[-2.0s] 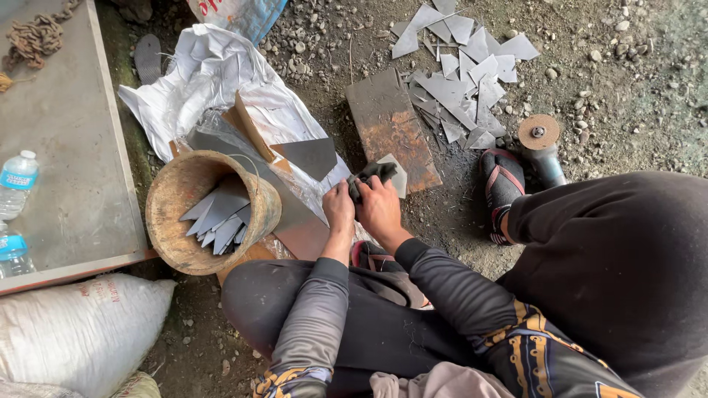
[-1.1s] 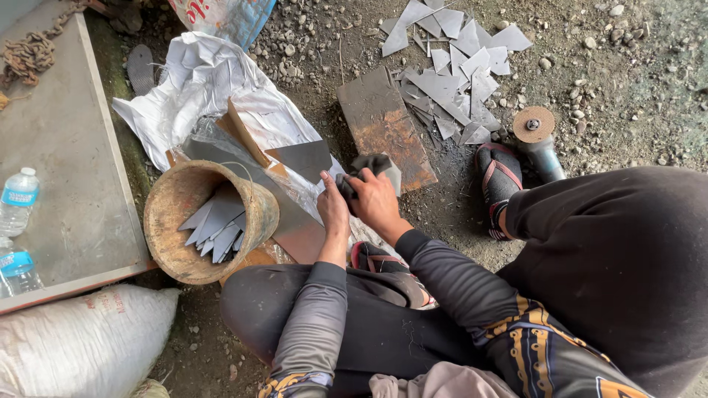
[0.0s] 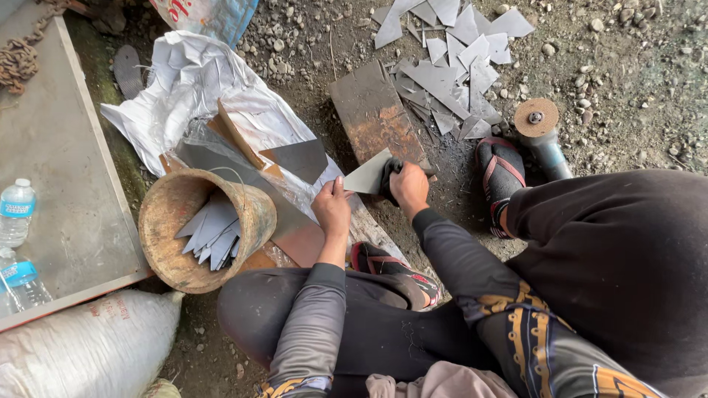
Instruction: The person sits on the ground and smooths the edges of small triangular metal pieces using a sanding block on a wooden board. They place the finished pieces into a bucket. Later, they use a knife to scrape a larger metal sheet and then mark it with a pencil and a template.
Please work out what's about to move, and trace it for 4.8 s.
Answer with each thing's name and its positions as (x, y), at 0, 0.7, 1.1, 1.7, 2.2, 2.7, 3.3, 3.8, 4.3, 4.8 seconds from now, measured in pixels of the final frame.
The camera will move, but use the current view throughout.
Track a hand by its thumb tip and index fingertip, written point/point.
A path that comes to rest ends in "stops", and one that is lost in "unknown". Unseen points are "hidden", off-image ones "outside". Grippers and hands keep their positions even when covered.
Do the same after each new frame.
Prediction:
dark crumpled cloth: (391, 177) (396, 168) (373, 187) (394, 173) (398, 219) (400, 209) (386, 186) (397, 176) (383, 173) (402, 178)
right hand: (395, 174)/(401, 173) (396, 175)/(398, 167) (373, 187)/(380, 180) (391, 180)/(397, 170) (390, 212)/(399, 210) (397, 199)/(408, 196) (392, 190)/(396, 176) (396, 188)/(397, 174) (382, 181)/(385, 169) (401, 188)/(406, 180)

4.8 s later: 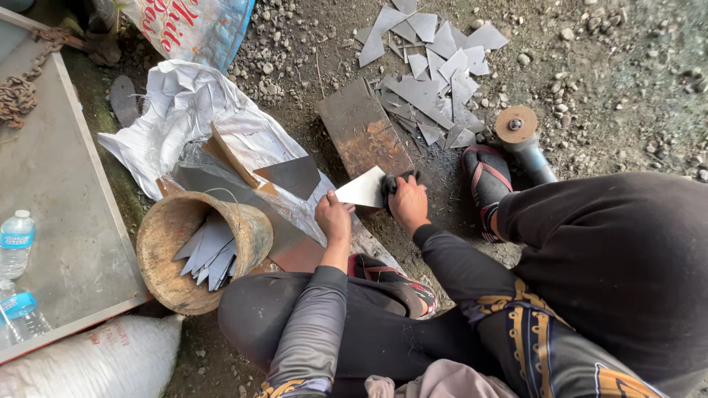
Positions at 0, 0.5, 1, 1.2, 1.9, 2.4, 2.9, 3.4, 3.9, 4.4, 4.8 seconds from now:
small kite-shaped metal piece: (363, 189) (376, 181) (369, 184) (380, 188) (371, 187) (359, 188) (361, 194) (342, 203) (180, 256) hidden hidden
dark crumpled cloth: (394, 185) (366, 190) (368, 192) (364, 186) (359, 189) (371, 193) (387, 181) (398, 247) (398, 251) (393, 244) (381, 228)
left hand: (330, 190)/(342, 195) (335, 192)/(338, 199) (336, 187)/(347, 197) (327, 185)/(346, 197) (321, 183)/(345, 200) (340, 193)/(343, 195) (338, 194)/(342, 194) (308, 206)/(313, 205) (149, 286)/(144, 283) (245, 197)/(241, 192) (297, 177)/(295, 182)
right hand: (393, 193)/(398, 186) (362, 205)/(365, 193) (366, 208)/(366, 193) (357, 207)/(355, 188) (354, 213)/(347, 192) (370, 199)/(369, 186) (385, 186)/(388, 174) (392, 237)/(405, 233) (391, 242)/(402, 235) (387, 232)/(395, 225) (378, 220)/(383, 217)

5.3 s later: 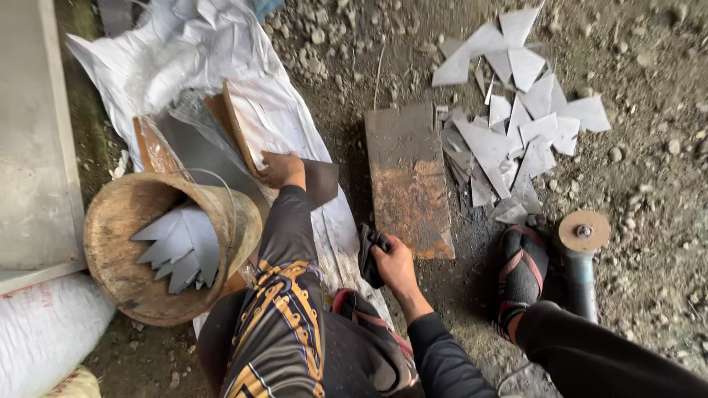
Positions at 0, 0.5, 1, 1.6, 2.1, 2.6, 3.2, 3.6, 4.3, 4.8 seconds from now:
larger kite-shaped metal piece: (314, 180) (290, 165) (367, 209) (372, 235) (373, 230) (397, 231) (395, 238) (404, 234) (385, 226) (384, 226)
dark crumpled cloth: (372, 253) (372, 252) (412, 243) (366, 247) (384, 232) (362, 232) (386, 221) (376, 224) (398, 237) (405, 226)
left hand: (293, 147)/(260, 156) (265, 128)/(257, 132) (320, 206)/(319, 196) (332, 241)/(334, 227) (329, 237)/(336, 226) (327, 232)/(337, 224) (316, 234)/(346, 225) (333, 234)/(341, 227) (333, 233)/(339, 229) (329, 234)/(335, 230)
right hand: (375, 243)/(377, 234) (374, 244)/(375, 232) (424, 235)/(422, 232) (375, 257)/(383, 237) (385, 234)/(387, 226) (356, 256)/(354, 237) (375, 233)/(383, 218) (366, 230)/(373, 220) (395, 250)/(404, 239) (401, 234)/(412, 222)

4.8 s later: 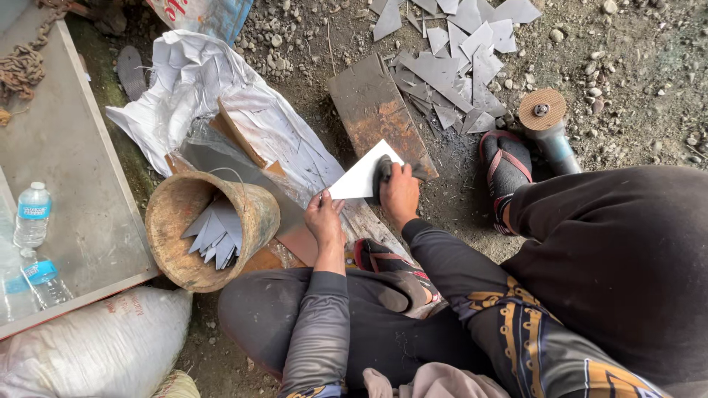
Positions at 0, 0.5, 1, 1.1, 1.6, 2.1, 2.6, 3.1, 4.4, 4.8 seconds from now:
larger kite-shaped metal piece: (366, 174) (374, 176) (369, 177) (370, 175) (367, 168) (370, 194) (367, 190) (367, 191) (371, 182) (382, 183)
dark crumpled cloth: (387, 172) (397, 180) (384, 148) (395, 147) (370, 182) (377, 151) (397, 149) (389, 167) (360, 189) (353, 190)
left hand: (324, 194)/(330, 191) (336, 187)/(340, 182) (339, 185)/(343, 179) (339, 186)/(343, 180) (331, 188)/(334, 183) (327, 194)/(329, 190) (346, 193)/(342, 201) (332, 189)/(338, 193) (312, 189)/(337, 190) (333, 191)/(342, 193)
right hand: (385, 181)/(392, 168) (397, 177)/(405, 173) (387, 150)/(397, 133) (392, 155)/(401, 143) (367, 189)/(377, 179) (380, 142)/(377, 134) (402, 135)/(401, 130) (393, 161)/(398, 151) (357, 202)/(358, 187) (349, 207)/(349, 194)

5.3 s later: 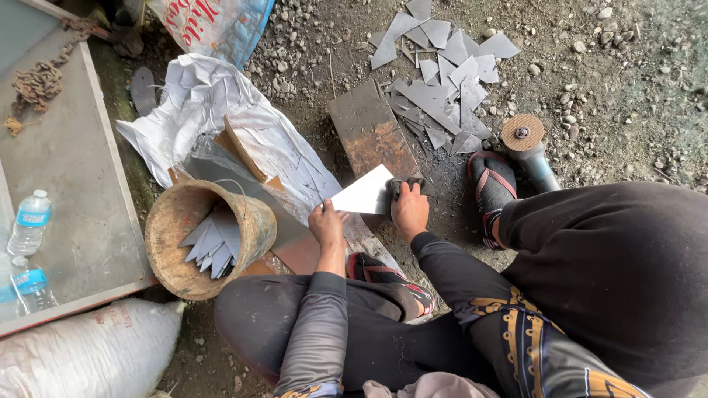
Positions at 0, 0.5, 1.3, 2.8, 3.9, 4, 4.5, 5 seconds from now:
larger kite-shaped metal piece: (366, 192) (365, 192) (364, 195) (240, 224) (203, 272) (191, 273) (185, 296) (187, 296)
dark crumpled cloth: (402, 189) (381, 192) (381, 176) (417, 270) (472, 123) (482, 125) (480, 131) (452, 148)
worn tan bucket: (208, 239) (208, 239) (208, 239) (208, 239) (188, 258) (176, 263) (172, 294) (169, 290)
left hand: (326, 199)/(335, 201) (326, 197)/(336, 199) (334, 194)/(334, 196) (175, 269)/(196, 256) (219, 285)/(216, 297) (193, 300)/(184, 312) (214, 320)/(207, 331) (218, 310)/(219, 318)
right hand: (397, 197)/(402, 189) (383, 199)/(387, 189) (382, 177)/(385, 167) (401, 272)/(406, 258) (456, 117)/(455, 108) (466, 118)/(463, 109) (460, 129)/(454, 114) (440, 148)/(438, 126)

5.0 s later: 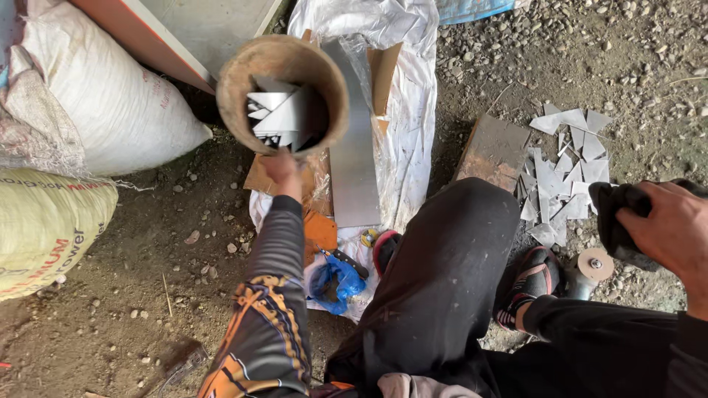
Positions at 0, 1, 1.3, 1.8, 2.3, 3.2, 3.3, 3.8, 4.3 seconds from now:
larger kite-shaped metal piece: (283, 116) (291, 160) stops
dark crumpled cloth: (627, 221) (652, 218) (662, 193) (689, 232) (673, 245) (658, 224) (658, 217) (596, 197) (517, 192)
worn tan bucket: (282, 97) (286, 146) stops
left hand: (282, 150)/(271, 156) (263, 215)/(259, 219) (330, 247)/(334, 250) (378, 223)/(354, 212) (394, 216)/(351, 195) (384, 216)/(350, 193) (375, 226)/(347, 204) (355, 259)/(341, 246) (312, 256)/(302, 257)
right hand: (620, 212)/(633, 198) (649, 206)/(664, 198) (665, 185)/(680, 166) (676, 218)/(683, 209) (667, 237)/(665, 232) (663, 221)/(668, 204) (653, 212)/(657, 199) (594, 187)/(609, 178) (512, 208)/(527, 183)

